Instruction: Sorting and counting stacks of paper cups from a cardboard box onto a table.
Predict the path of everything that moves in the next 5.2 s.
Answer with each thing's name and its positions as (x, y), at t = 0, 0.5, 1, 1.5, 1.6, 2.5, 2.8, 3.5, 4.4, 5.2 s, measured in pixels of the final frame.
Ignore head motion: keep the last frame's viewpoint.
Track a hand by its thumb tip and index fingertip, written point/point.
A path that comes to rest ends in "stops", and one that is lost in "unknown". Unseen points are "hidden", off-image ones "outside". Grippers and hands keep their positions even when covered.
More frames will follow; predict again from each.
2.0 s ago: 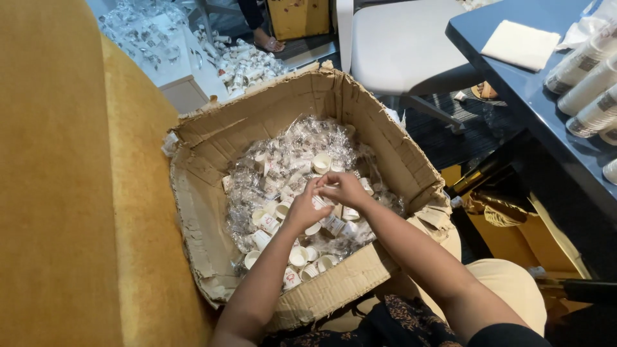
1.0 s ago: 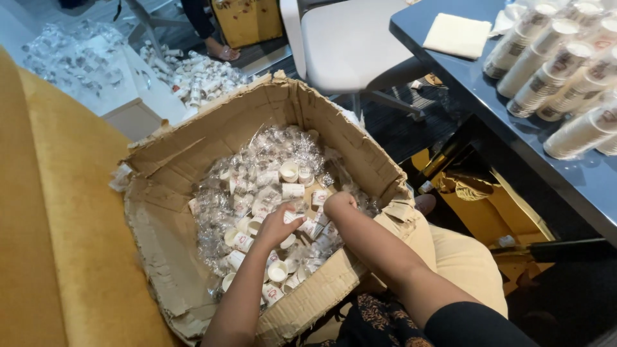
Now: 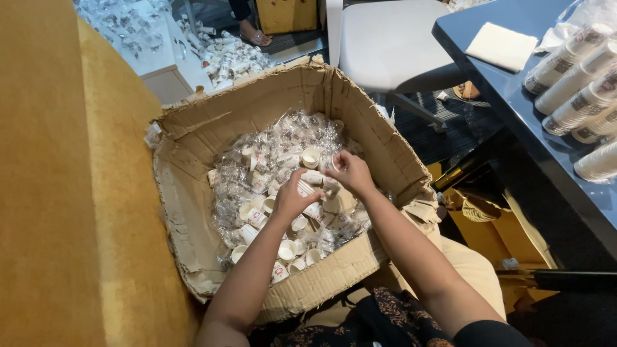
white paper cup: hidden hidden (321, 185) (306, 177) hidden hidden hidden hidden hidden hidden
white paper cup: hidden hidden hidden hidden hidden (324, 163) (309, 185) hidden hidden hidden
left hand: (321, 194)/(306, 171) (312, 187)/(297, 180) (313, 190)/(299, 175) (318, 198)/(302, 168) (316, 197)/(304, 177) (318, 199)/(301, 171) (316, 206)/(304, 172) (312, 190)/(298, 169) (308, 185)/(295, 175) (314, 184)/(303, 173)
right hand: (326, 178)/(332, 168) (317, 191)/(318, 188) (325, 200)/(324, 189) (305, 180)/(303, 161) (300, 178)/(296, 161) (328, 163)/(318, 157) (311, 192)/(303, 172) (328, 177)/(335, 174) (325, 231)/(321, 225) (318, 202)/(324, 185)

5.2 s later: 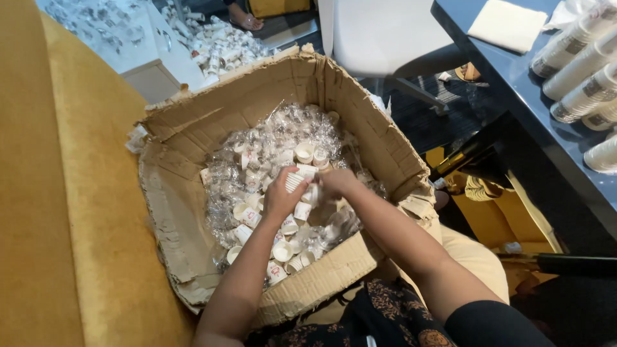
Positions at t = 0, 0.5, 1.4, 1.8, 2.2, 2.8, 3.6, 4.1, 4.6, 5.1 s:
stack of white paper cups: (295, 181) (301, 184) (302, 190) (302, 184) (282, 177) (292, 185) (289, 181) (295, 181) (296, 181) (290, 181)
white paper cup: hidden hidden hidden hidden hidden hidden (312, 154) (301, 167) hidden hidden
left hand: (309, 181)/(296, 170) (314, 193)/(299, 163) (317, 199)/(308, 164) (313, 194)/(296, 160) (296, 178)/(283, 165) (306, 188)/(295, 169) (303, 182)/(288, 163) (307, 189)/(292, 159) (309, 190)/(295, 161) (299, 180)/(287, 164)
right hand: (314, 198)/(320, 179) (305, 179)/(304, 183) (309, 187)/(314, 196) (309, 179)/(310, 186) (322, 207)/(315, 193) (320, 236)/(299, 233) (317, 156)/(319, 158) (303, 175)/(306, 178) (300, 182)/(306, 188) (320, 241)/(316, 238)

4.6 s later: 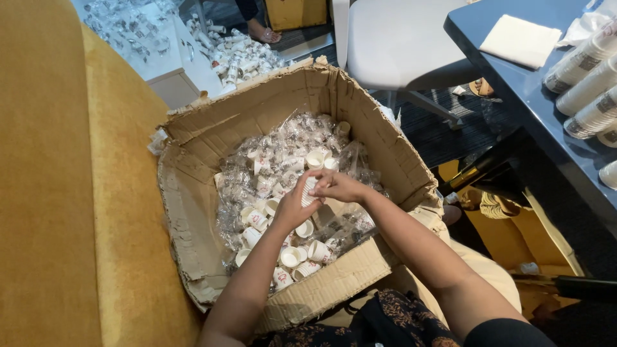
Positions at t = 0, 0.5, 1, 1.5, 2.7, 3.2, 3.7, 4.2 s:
stack of white paper cups: (309, 191) (304, 190) (293, 188) (277, 184) (295, 187) (306, 197) (312, 201) (300, 186)
white paper cup: hidden hidden hidden hidden hidden (327, 167) (319, 181) hidden
left hand: (322, 199)/(309, 171) (312, 190)/(302, 174) (304, 190)/(287, 172) (288, 182)/(270, 169) (306, 187)/(291, 170) (315, 197)/(302, 175) (322, 205)/(307, 180) (309, 188)/(293, 167)
right hand: (313, 192)/(318, 197) (331, 250)/(327, 248) (296, 248)/(281, 228) (340, 181)/(345, 166) (337, 214)/(324, 203) (319, 174)/(320, 158) (311, 188)/(311, 158) (328, 212)/(332, 207)

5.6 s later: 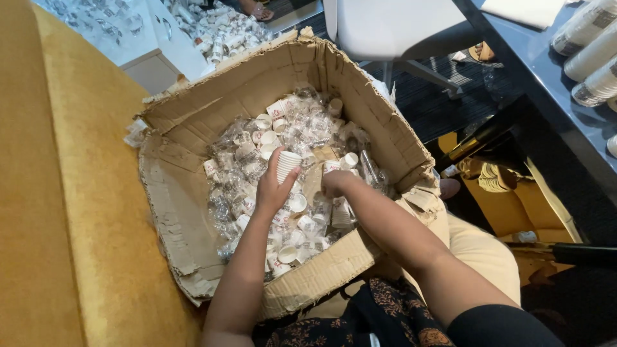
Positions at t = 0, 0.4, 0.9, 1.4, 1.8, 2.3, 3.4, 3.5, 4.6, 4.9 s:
stack of white paper cups: (287, 167) (291, 173) (300, 176) (291, 166) (291, 164) (290, 166) (294, 163) (294, 162) (292, 169) (296, 172)
white paper cup: hidden hidden hidden hidden hidden hidden hidden hidden (324, 147) (338, 142)
left hand: (298, 170)/(281, 148) (301, 176)/(285, 152) (311, 181)/(295, 149) (301, 169)/(284, 145) (301, 166)/(283, 144) (301, 168)/(283, 144) (303, 168)/(285, 140) (303, 169)/(285, 141) (302, 177)/(284, 149) (306, 179)/(288, 152)
right hand: (324, 189)/(323, 182) (322, 192)/(316, 180) (307, 151)/(313, 162) (330, 196)/(330, 187) (311, 192)/(310, 172) (318, 175)/(318, 165) (333, 195)/(336, 184) (327, 204)/(329, 192) (323, 153)/(324, 136) (336, 149)/(340, 132)

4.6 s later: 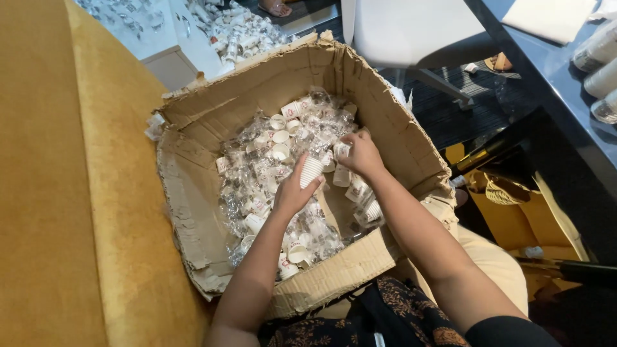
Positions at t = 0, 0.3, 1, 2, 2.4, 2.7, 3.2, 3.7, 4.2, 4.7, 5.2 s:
stack of white paper cups: (310, 172) (314, 175) (317, 173) (317, 173) (313, 170) (317, 174) (313, 167) (313, 165) (312, 165) (314, 167) (325, 179)
white paper cup: (342, 152) (357, 148) (328, 159) hidden hidden hidden hidden hidden hidden hidden hidden
white paper cup: hidden hidden hidden hidden (341, 171) (336, 154) hidden hidden hidden hidden hidden
white paper cup: hidden hidden hidden hidden hidden hidden hidden hidden (332, 167) (347, 173) (334, 165)
left hand: (320, 180)/(304, 151) (323, 182)/(307, 154) (324, 186)/(311, 155) (326, 181)/(310, 150) (321, 177)/(303, 149) (321, 185)/(309, 154) (321, 179)/(307, 149) (321, 177)/(305, 146) (320, 176)/(302, 146) (321, 177)/(304, 147) (329, 193)/(321, 160)
right hand: (341, 157)/(343, 141) (355, 154)/(359, 138) (336, 143)/(333, 152) (336, 227)/(334, 217) (347, 184)/(341, 169) (345, 160)/(338, 140) (343, 164)/(342, 155) (318, 200)/(315, 184) (336, 162)/(334, 156) (351, 161)/(346, 157) (338, 159)/(327, 156)

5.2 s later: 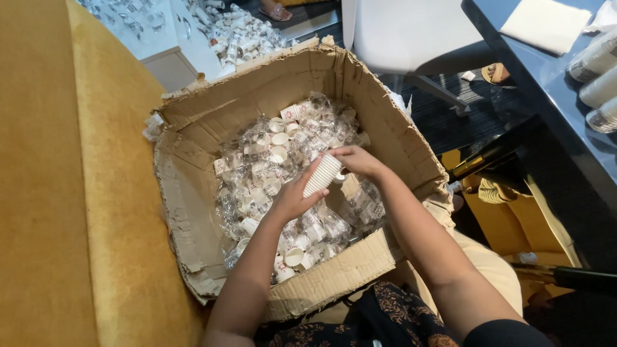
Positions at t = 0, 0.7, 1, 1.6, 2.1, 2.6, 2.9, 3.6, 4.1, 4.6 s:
stack of white paper cups: (321, 175) (312, 169) (313, 169) (314, 169) (314, 168) (314, 168) (314, 169) (314, 168) (310, 173) (349, 187)
white paper cup: hidden (337, 174) (341, 166) (322, 154) hidden hidden hidden hidden hidden hidden
white paper cup: hidden hidden hidden hidden hidden hidden hidden (339, 168) (317, 148) hidden
left hand: (326, 190)/(317, 156) (318, 183)/(305, 151) (318, 182)/(305, 150) (320, 185)/(307, 153) (319, 183)/(305, 152) (320, 181)/(306, 150) (318, 182)/(305, 151) (318, 182)/(305, 149) (319, 189)/(304, 154) (344, 173)/(356, 169)
right hand: (334, 155)/(323, 152) (338, 181)/(343, 171) (337, 169)/(343, 167) (330, 149)/(326, 156) (338, 185)/(340, 184) (343, 178)/(349, 171) (342, 148)/(353, 139) (340, 182)/(345, 176) (316, 160)/(317, 152) (352, 220)/(351, 155)

